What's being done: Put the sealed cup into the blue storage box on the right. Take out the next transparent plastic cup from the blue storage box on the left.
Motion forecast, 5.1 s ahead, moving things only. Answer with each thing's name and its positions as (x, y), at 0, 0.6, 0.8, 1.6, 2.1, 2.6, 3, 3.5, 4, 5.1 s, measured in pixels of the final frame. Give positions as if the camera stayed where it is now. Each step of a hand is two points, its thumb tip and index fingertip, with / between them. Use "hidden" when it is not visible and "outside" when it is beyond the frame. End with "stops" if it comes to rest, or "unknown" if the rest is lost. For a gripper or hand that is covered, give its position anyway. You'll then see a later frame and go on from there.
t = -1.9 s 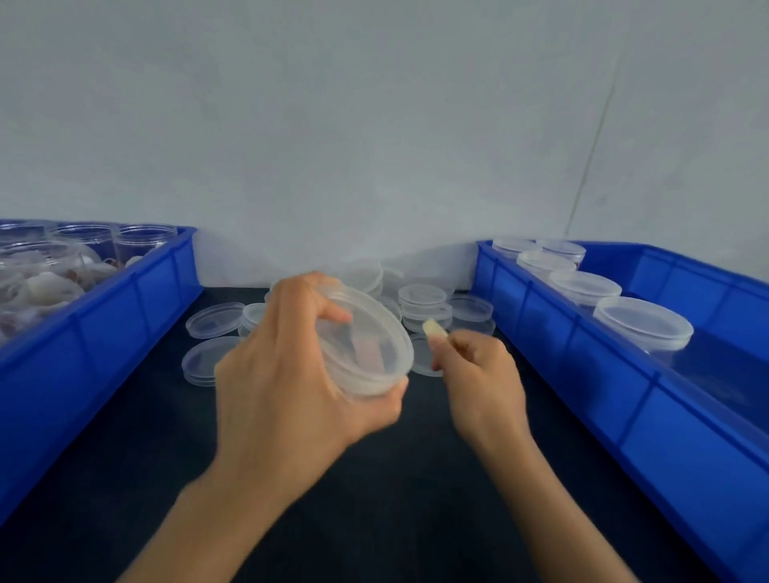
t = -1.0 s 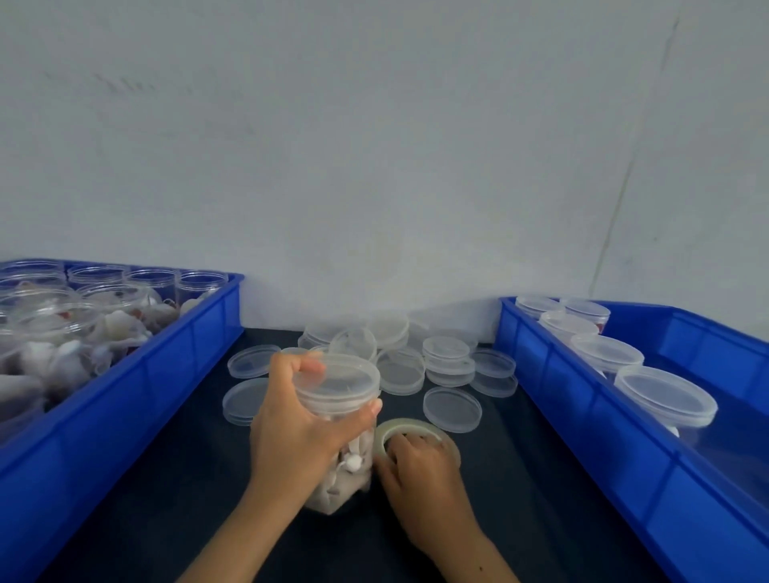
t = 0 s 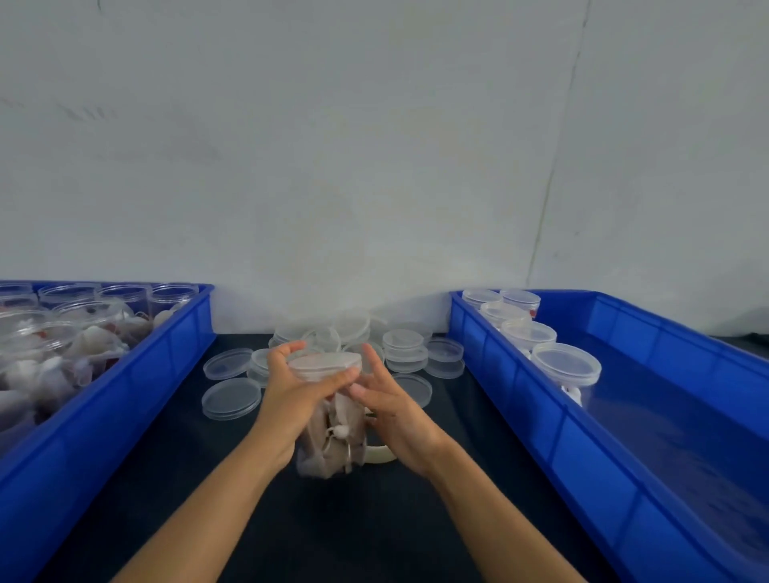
clear plastic cup of tea bags: (328, 415) (522, 267) (550, 277) (543, 331) (549, 320) (540, 320) stops
clear plastic cup of tea bags with red tags: (172, 304) (172, 304) (172, 304) (172, 304) (172, 304) (172, 304) (172, 304) (172, 304) (175, 307) (214, 273)
left hand: (358, 372)/(309, 337) (508, 233)/(501, 220) (521, 271)/(531, 241) (535, 313)/(528, 308) (501, 295)/(496, 291) (374, 335)/(377, 332) (193, 385)/(199, 383) (60, 364)/(74, 363) (157, 322)/(157, 297) (203, 237)/(189, 236)
right hand: (344, 393)/(359, 344) (498, 268)/(543, 229) (528, 281)/(569, 242) (521, 328)/(549, 320) (542, 299)/(557, 283) (393, 340)/(385, 331) (219, 391)/(192, 382) (117, 386)/(94, 363) (177, 307)/(170, 297) (181, 270)/(223, 242)

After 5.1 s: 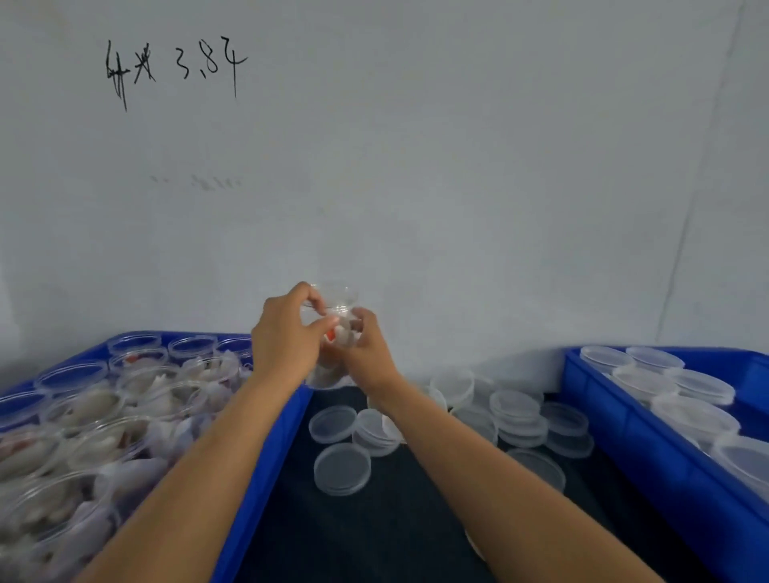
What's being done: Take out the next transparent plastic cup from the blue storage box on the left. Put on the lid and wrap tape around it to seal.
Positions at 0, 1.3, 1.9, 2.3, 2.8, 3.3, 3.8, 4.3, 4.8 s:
clear plastic cup of tea bags with red tags: (329, 335) (431, 486) (417, 483) (418, 484) (420, 481) (443, 501) (457, 510) (463, 515) (474, 523)
translucent round plastic lid: (533, 472) (533, 472) (531, 473) (525, 467) (502, 475) (524, 477) (496, 473) (507, 482) (521, 497)
left hand: (334, 309)/(323, 310) (456, 559)/(413, 463) (446, 549)/(402, 476) (447, 546)/(403, 475) (446, 538)/(404, 449) (454, 563)/(431, 469) (463, 572)/(443, 474) (468, 575)/(453, 476) outside/(463, 478)
right hand: (313, 344)/(346, 309) (426, 524)/(446, 465) (519, 484)/(537, 452) (501, 474)/(549, 433) (484, 478)/(512, 443) (541, 475)/(512, 457) (506, 499)/(496, 449) (503, 505)/(496, 444) (503, 487)/(490, 445)

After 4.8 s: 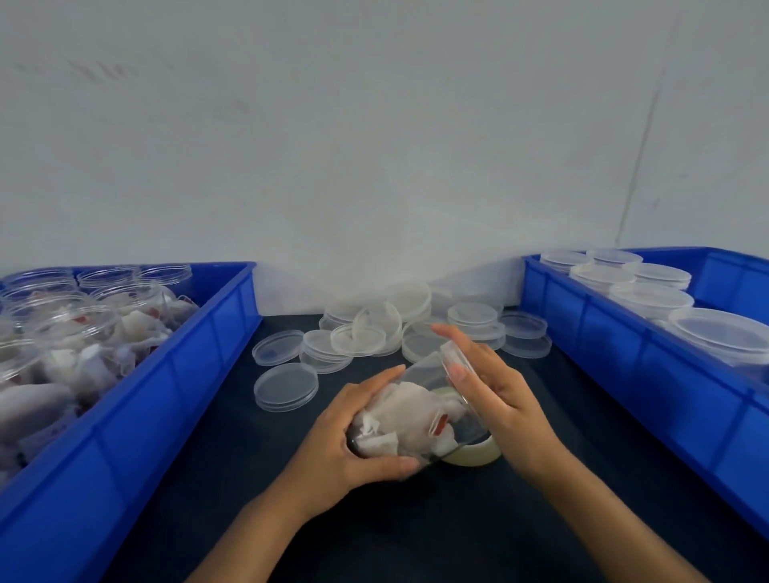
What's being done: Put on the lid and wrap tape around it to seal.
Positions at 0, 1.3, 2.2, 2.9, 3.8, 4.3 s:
roll of clear tape: (465, 439) (465, 439) (465, 439) (465, 439) (461, 424) (441, 416)
clear plastic cup of tea bags with red tags: (415, 411) (387, 401) (384, 401) (399, 390) (360, 391) (359, 390)
translucent round plastic lid: (464, 376) (445, 389) (442, 393) (460, 379) (359, 350) (358, 350)
left hand: (420, 474)/(404, 368) (365, 390)/(367, 366) (357, 380)/(383, 378) (403, 432)/(373, 347) (381, 422)/(337, 362) (414, 445)/(424, 407)
right hand: (442, 365)/(429, 326) (422, 397)/(435, 338) (436, 373)/(434, 329) (443, 381)/(449, 321) (425, 432)/(438, 426) (405, 413)/(408, 446)

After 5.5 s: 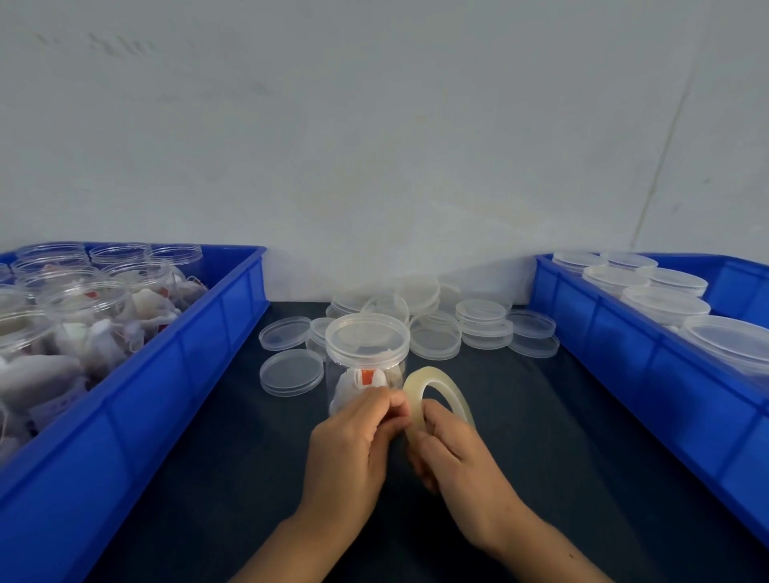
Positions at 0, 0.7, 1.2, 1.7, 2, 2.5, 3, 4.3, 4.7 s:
roll of clear tape: (439, 412) (438, 410) (437, 414) (437, 409) (434, 406) (432, 412) (430, 422) (479, 441) (480, 442)
clear plastic cup of tea bags with red tags: (367, 377) (367, 377) (367, 377) (367, 377) (367, 377) (367, 377) (367, 377) (395, 399) (401, 402)
translucent round plastic lid: (368, 338) (368, 338) (368, 338) (368, 338) (368, 338) (368, 338) (368, 338) (412, 350) (417, 351)
left hand: (401, 414)/(406, 416) (405, 421)/(408, 420) (396, 415)/(403, 417) (402, 417)/(405, 415) (393, 413)/(397, 423) (418, 416)/(406, 395) (400, 413)/(371, 376) (433, 427)/(375, 329) (440, 431)/(381, 331)
right hand: (413, 432)/(413, 447) (417, 431)/(413, 445) (415, 431)/(415, 446) (414, 426)/(414, 445) (411, 432)/(411, 448) (419, 403)/(425, 434) (411, 420)/(391, 378) (437, 380)/(443, 412) (434, 384)/(450, 420)

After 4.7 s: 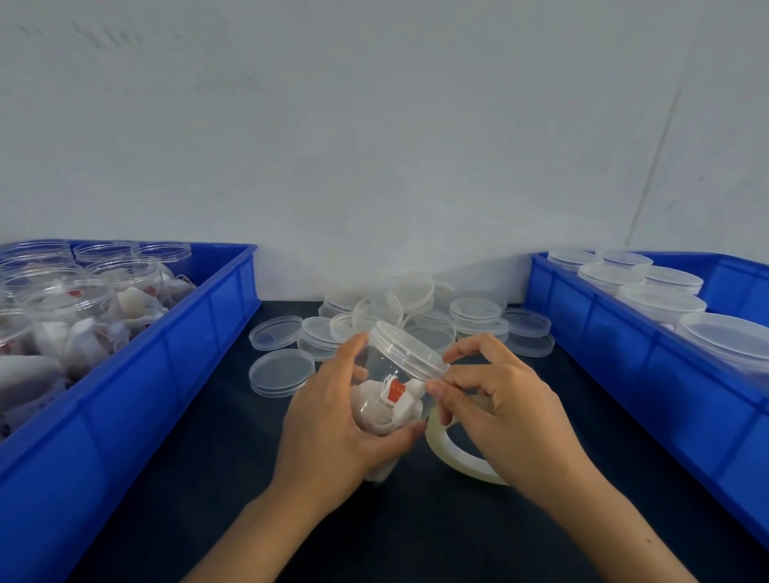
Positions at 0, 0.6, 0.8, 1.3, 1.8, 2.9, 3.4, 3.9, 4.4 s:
roll of clear tape: (473, 442) (472, 441) (466, 438) (466, 446) (449, 418) (463, 388) (464, 376) (458, 390) (428, 405)
clear plastic cup of tea bags with red tags: (392, 402) (387, 403) (381, 408) (372, 410) (369, 414) (375, 424) (372, 421) (379, 411) (355, 401)
translucent round plastic lid: (408, 350) (403, 351) (397, 355) (382, 355) (383, 360) (386, 360) (385, 360) (390, 352) (355, 351)
left hand: (432, 432)/(372, 329) (433, 439)/(381, 342) (432, 439)/(366, 345) (417, 396)/(359, 340) (414, 399)/(367, 343) (398, 384)/(354, 348) (412, 389)/(353, 345) (374, 355)/(370, 339) (397, 392)/(343, 337)
right hand: (425, 383)/(442, 420) (424, 381)/(440, 422) (416, 383)/(428, 421) (437, 391)/(411, 404) (422, 409)/(440, 453) (431, 379)/(458, 402) (458, 392)/(431, 393) (427, 372)/(454, 413) (389, 404)/(423, 433)

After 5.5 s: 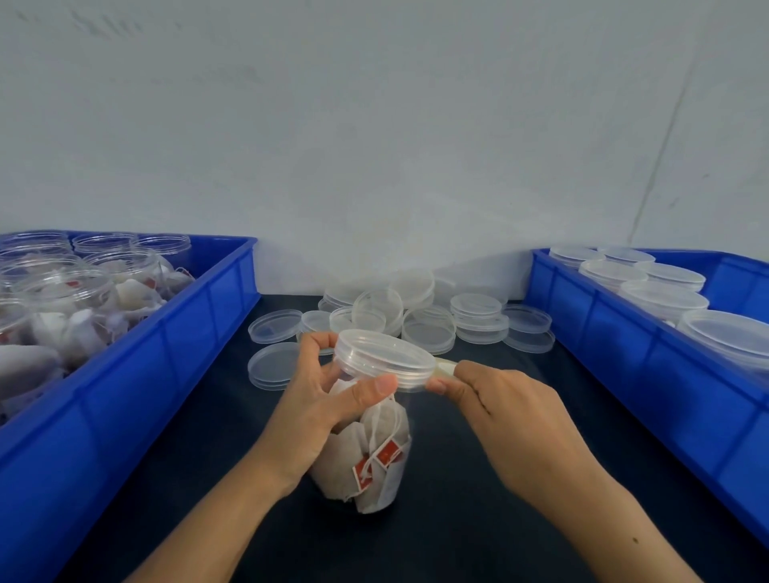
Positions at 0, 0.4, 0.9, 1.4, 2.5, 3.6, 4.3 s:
roll of clear tape: (466, 376) (457, 387) (440, 408) (465, 376) (458, 385) (465, 375) (456, 384)
clear plastic cup of tea bags with red tags: (370, 421) (369, 413) (359, 409) (361, 407) (366, 412) (354, 418) (363, 412)
translucent round plastic lid: (386, 357) (383, 352) (368, 349) (375, 346) (381, 351) (369, 353) (375, 352)
left hand: (385, 390)/(356, 332) (369, 360)/(368, 355) (412, 394)/(354, 341) (399, 391)/(364, 342) (407, 397)/(374, 335) (383, 391)/(371, 342) (369, 374)/(353, 309)
right hand: (440, 385)/(450, 399) (427, 381)/(455, 418) (392, 398)/(430, 433) (435, 378)/(482, 416) (427, 388)/(454, 419) (431, 376)/(469, 406) (423, 381)/(459, 420)

